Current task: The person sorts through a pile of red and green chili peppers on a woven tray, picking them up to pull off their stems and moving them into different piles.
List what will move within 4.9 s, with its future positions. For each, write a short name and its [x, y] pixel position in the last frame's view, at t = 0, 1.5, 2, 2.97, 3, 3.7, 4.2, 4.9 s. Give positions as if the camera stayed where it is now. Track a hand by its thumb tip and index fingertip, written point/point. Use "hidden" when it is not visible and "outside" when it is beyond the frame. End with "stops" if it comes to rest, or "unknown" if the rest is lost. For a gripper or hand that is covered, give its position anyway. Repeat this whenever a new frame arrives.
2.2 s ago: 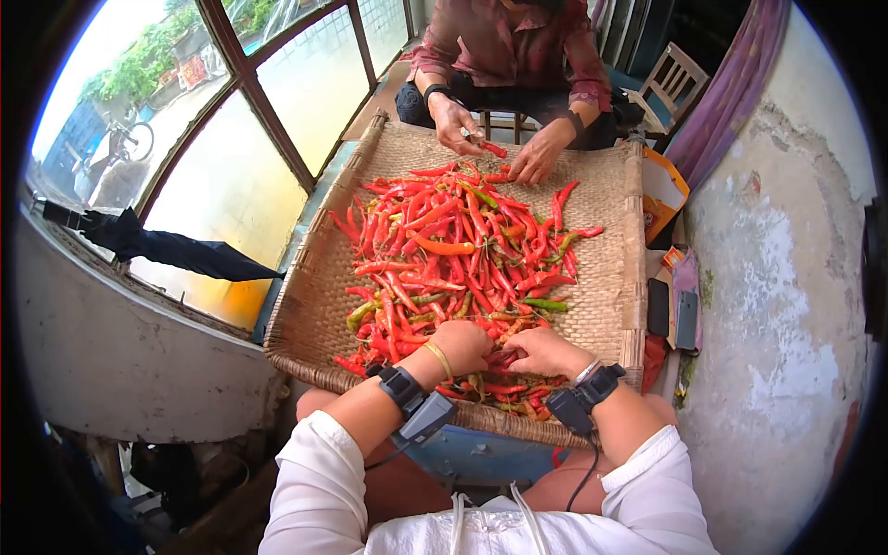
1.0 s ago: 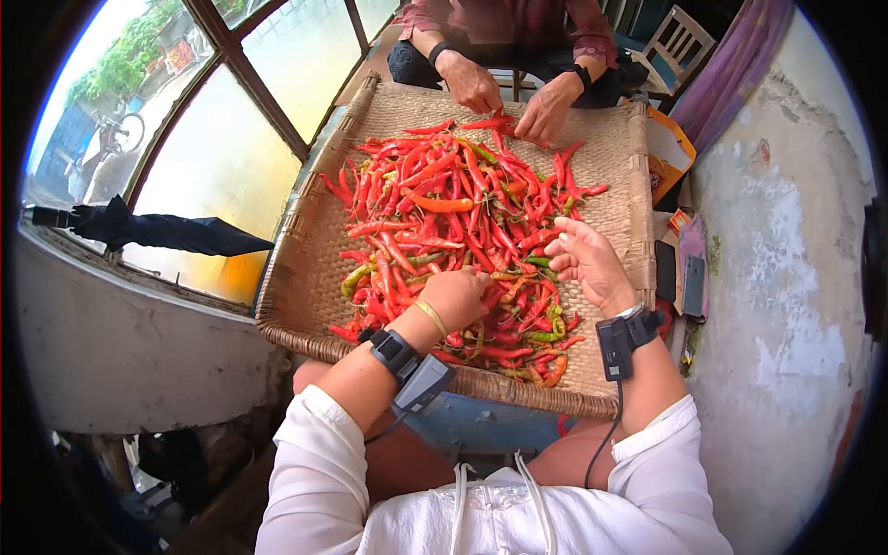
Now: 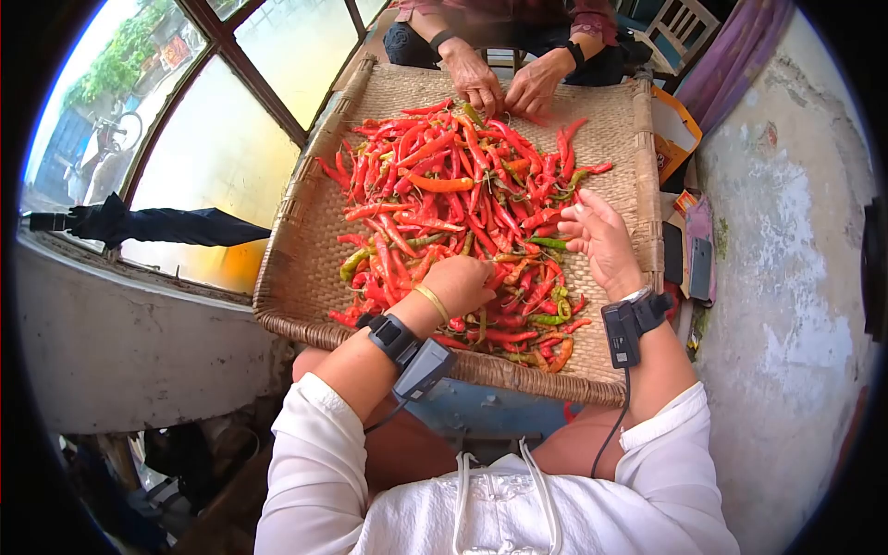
left hand: [491, 293]/[482, 281] [491, 317]/[479, 306] [509, 285]/[504, 274] [487, 298]/[496, 275] [486, 298]/[496, 276] [486, 315]/[482, 305] [508, 295]/[504, 284] [436, 242]/[424, 236]
right hand: [578, 206]/[576, 193] [531, 252]/[523, 246] [525, 278]/[522, 276] [533, 294]/[528, 274] [535, 293]/[529, 272] [555, 227]/[556, 239] [532, 256]/[526, 252] [550, 240]/[539, 229]

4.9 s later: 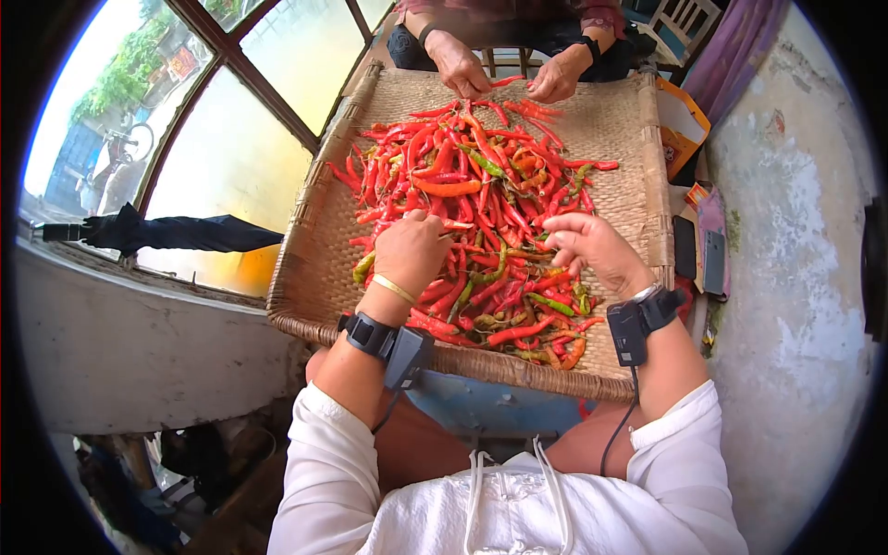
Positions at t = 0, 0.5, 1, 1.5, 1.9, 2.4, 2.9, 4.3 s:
plump red chili pepper: hidden hidden hidden hidden hidden [517, 265] [534, 222] [552, 215]
left hand: [445, 242]/[433, 236] [434, 262]/[414, 239] [519, 315]/[507, 295] [484, 270]/[481, 252] [517, 284]/[524, 267] [511, 268]/[515, 245] [450, 218]/[442, 201] [499, 263]/[495, 256]
right hand: [557, 237]/[547, 226] [537, 327]/[531, 317] [524, 278]/[523, 279] [612, 180]/[605, 167] [526, 274]/[519, 253] [537, 285]/[537, 280] [555, 242]/[554, 248] [530, 271]/[521, 256]

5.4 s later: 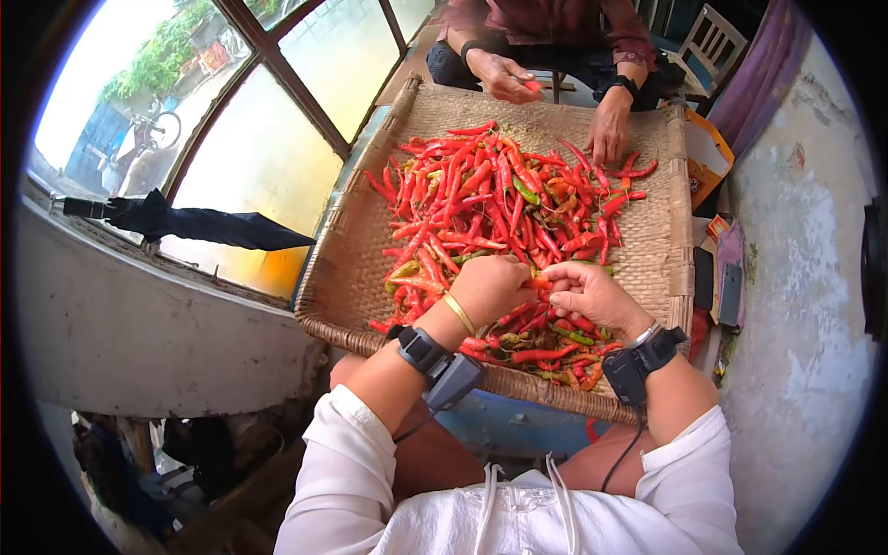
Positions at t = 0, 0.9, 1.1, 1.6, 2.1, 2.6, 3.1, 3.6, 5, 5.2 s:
left hand: [532, 295]/[519, 283] [532, 264]/[529, 256] [555, 278]/[551, 272] [525, 310]/[531, 292] [546, 338]/[565, 304] [545, 307]/[556, 289] [496, 248]/[487, 231] [503, 251]/[503, 253] [524, 288]/[529, 244] [532, 280]/[536, 257]
right hand: [551, 298]/[543, 279] [557, 288]/[553, 263] [553, 301]/[552, 293] [583, 257]/[573, 250] [561, 290]/[556, 282] [571, 284]/[566, 281] [608, 233]/[596, 224] [575, 258]/[567, 267] [561, 274]/[560, 284] [559, 288]/[559, 302]

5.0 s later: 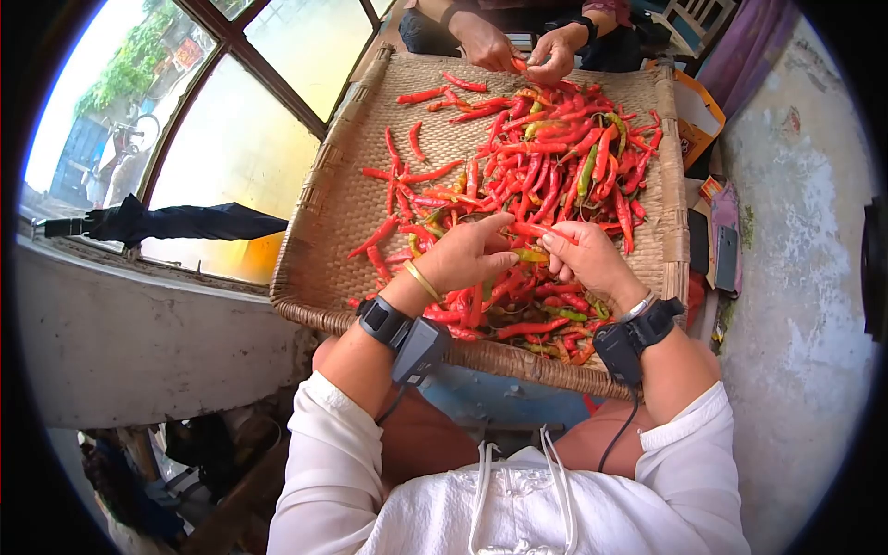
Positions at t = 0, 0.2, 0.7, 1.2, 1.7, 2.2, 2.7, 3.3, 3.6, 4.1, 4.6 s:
long red chili pepper: [536, 232] [528, 245] [383, 177] stops
curved yellow-green chili pepper: [530, 255] [530, 255] [528, 261] [464, 161] [459, 135] stops
slender red chili pepper: hidden hidden hidden hidden [469, 264] [455, 139] [446, 127] [446, 127] [446, 127] hidden hidden
curved red chili pepper: hidden hidden hidden hidden hidden hidden [455, 220] [467, 152] [457, 130] hidden hidden
thick red chili pepper: hidden hidden hidden hidden hidden hidden hidden hidden [457, 253] [494, 243] [416, 132]
left hand: [505, 257]/[507, 210] [512, 248]/[515, 223] [511, 260]/[497, 250] [464, 173]/[464, 179] [488, 269]/[468, 258] [430, 147]/[440, 159] [470, 259]/[449, 256] [466, 192]/[458, 191] [466, 274]/[451, 265] [499, 225]/[500, 230] [502, 239]/[497, 229]
right hand: [544, 240]/[543, 251] [541, 256]/[543, 270] [548, 238]/[542, 245] [548, 240]/[546, 243] [541, 254]/[539, 254] [538, 255]/[535, 253] [534, 260]/[531, 259] [561, 223]/[549, 229] [552, 233]/[542, 238] [526, 281]/[517, 278] [568, 222]/[561, 238]

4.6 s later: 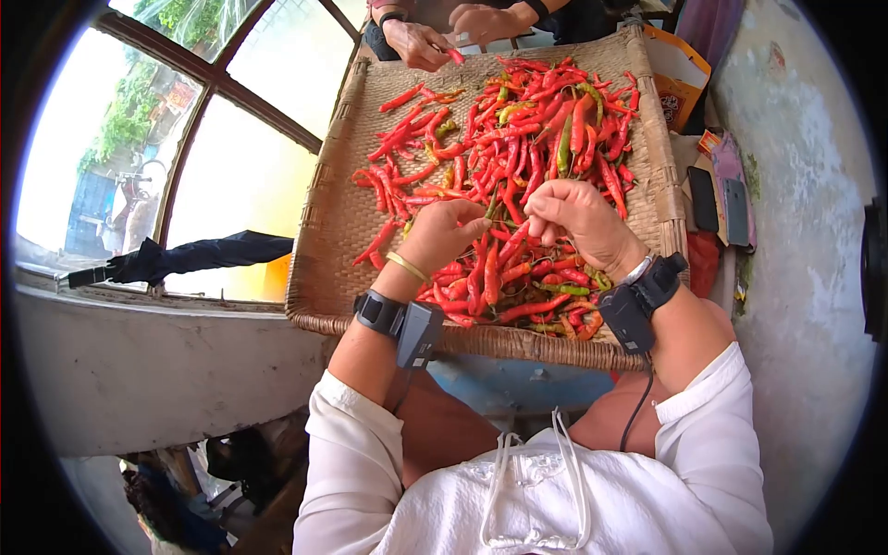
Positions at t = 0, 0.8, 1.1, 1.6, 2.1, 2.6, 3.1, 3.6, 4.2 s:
thin olive-green chili pepper: hidden hidden hidden [521, 239] [516, 244] [484, 211] [426, 182] [446, 184] hidden
left hand: [485, 225]/[481, 216] [498, 235]/[491, 225] [497, 232]/[490, 221] [509, 245]/[506, 235] [518, 257]/[517, 240] [505, 219]/[492, 220] [453, 181]/[452, 173] [465, 188]/[470, 183] [443, 205]/[441, 192]
right hand: [536, 197]/[534, 215] [729, 490]/[722, 486] [728, 491]/[720, 487] [699, 509]/[695, 500] [656, 472]/[660, 465] [653, 468]/[660, 456] [532, 332]/[540, 332] [509, 229]/[507, 215] [509, 240]/[504, 236]

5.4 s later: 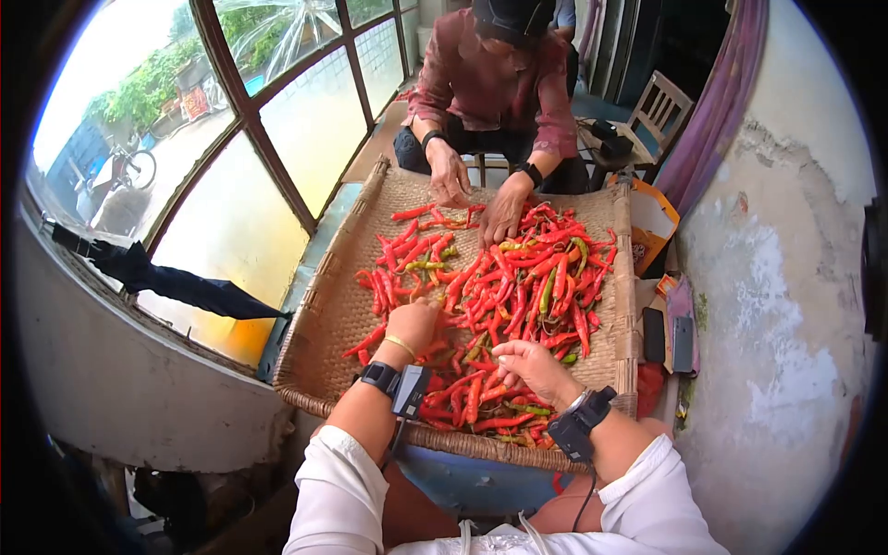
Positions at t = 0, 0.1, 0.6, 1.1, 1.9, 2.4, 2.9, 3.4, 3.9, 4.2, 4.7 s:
left hand: [430, 326]/[433, 312] [431, 326]/[433, 313] [492, 342]/[488, 339] [486, 364]/[487, 349] [504, 387]/[490, 384] [462, 312]/[456, 298] [477, 382]/[483, 365] [494, 380]/[495, 368] [512, 372]/[508, 378] [449, 286]/[456, 287] [497, 336]/[502, 334]
right hand: [501, 358]/[493, 354] [500, 360]/[492, 357] [499, 358]/[495, 346] [497, 401]/[492, 383] [510, 366]/[508, 366] [515, 353]/[511, 348] [508, 400]/[506, 384] [520, 373]/[520, 373] [518, 337]/[514, 332] [539, 322]/[537, 318] [516, 343]/[516, 325]

